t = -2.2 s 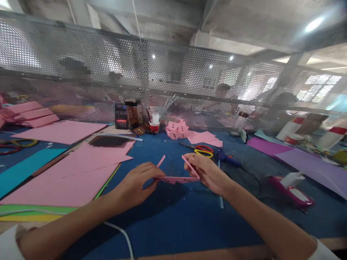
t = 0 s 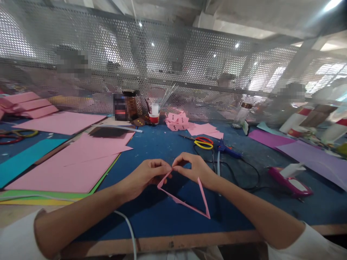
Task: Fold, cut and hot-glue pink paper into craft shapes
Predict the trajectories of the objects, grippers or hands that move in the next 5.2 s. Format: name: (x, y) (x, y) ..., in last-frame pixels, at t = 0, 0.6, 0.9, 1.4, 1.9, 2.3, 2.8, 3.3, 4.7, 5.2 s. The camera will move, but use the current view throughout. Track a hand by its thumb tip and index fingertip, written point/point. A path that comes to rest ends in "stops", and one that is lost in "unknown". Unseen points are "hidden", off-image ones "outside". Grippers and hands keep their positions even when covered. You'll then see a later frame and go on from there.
pink paper sunglasses with black dots: (179, 201) (175, 209) (178, 205) stops
left hand: (174, 168)/(171, 173) (170, 172)/(168, 173) (170, 172)/(168, 174) (169, 172)/(167, 175) (168, 174)/(168, 174) (170, 171)/(170, 172) stops

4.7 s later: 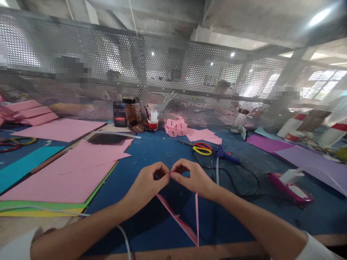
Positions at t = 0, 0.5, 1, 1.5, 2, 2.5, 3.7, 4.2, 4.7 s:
right hand: (172, 175)/(172, 175) (176, 177)/(173, 177) (176, 177)/(173, 178) (174, 179)/(171, 182) (175, 180)/(169, 180) (175, 180)/(168, 179) (172, 177)/(171, 178) stops

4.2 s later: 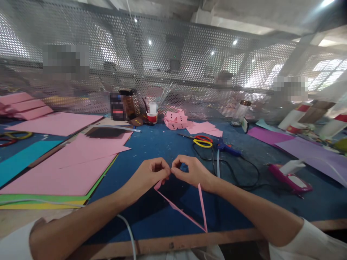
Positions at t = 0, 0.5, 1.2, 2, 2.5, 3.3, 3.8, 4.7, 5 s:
pink paper sunglasses with black dots: (177, 208) (177, 207) (175, 191) (171, 171) (170, 165) (164, 167) (160, 166) stops
left hand: (171, 171)/(169, 174) (172, 168)/(168, 174) (166, 158)/(163, 164) (159, 149)/(156, 156) (155, 146)/(155, 148) (174, 171)/(172, 160) (168, 164)/(168, 168) stops
right hand: (173, 170)/(173, 171) (172, 169)/(172, 170) (182, 150)/(176, 164) (186, 146)/(183, 156) (188, 143)/(184, 146) (178, 154)/(179, 157) (177, 158)/(178, 160) (172, 165)/(172, 168) (172, 164)/(173, 167)

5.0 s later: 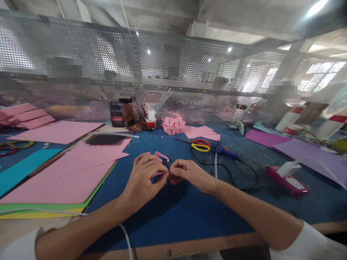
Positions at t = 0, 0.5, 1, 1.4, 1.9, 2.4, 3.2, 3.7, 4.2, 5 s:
right hand: (170, 169)/(171, 172) (172, 171)/(168, 168) (171, 169)/(169, 167) (171, 170)/(169, 167) (171, 166)/(169, 164) (171, 169)/(169, 167) (171, 168)/(170, 166) (171, 168)/(168, 166) (171, 169)/(169, 167) (171, 169)/(170, 169)

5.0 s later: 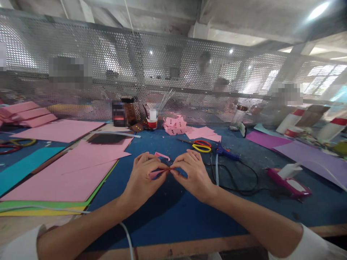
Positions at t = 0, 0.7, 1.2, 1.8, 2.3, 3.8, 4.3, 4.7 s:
left hand: (167, 169)/(169, 170) (166, 170)/(168, 172) (165, 168)/(167, 170) (165, 168)/(167, 169) (166, 168)/(168, 169) (147, 149)/(152, 153) (150, 153)/(154, 154) (152, 152)/(155, 153)
right hand: (172, 169)/(171, 169) (173, 169)/(172, 171) (172, 169)/(171, 168) (172, 170)/(172, 172) (172, 172)/(169, 170) (182, 160)/(179, 161) (180, 165)/(177, 163) (181, 164)/(180, 162)

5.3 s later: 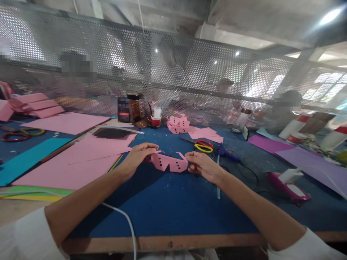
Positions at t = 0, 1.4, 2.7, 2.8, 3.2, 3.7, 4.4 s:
pink paper sunglasses with black dots: (170, 163) (179, 144) (178, 114) stops
left hand: (159, 148)/(160, 148) (153, 142)/(155, 145) (154, 146)/(155, 151) (154, 147)/(155, 152) (154, 146)/(155, 152) (157, 153)/(160, 152) (123, 155)/(124, 155)
right hand: (185, 157)/(185, 158) (194, 139)/(192, 141) (185, 113)/(186, 109) unknown

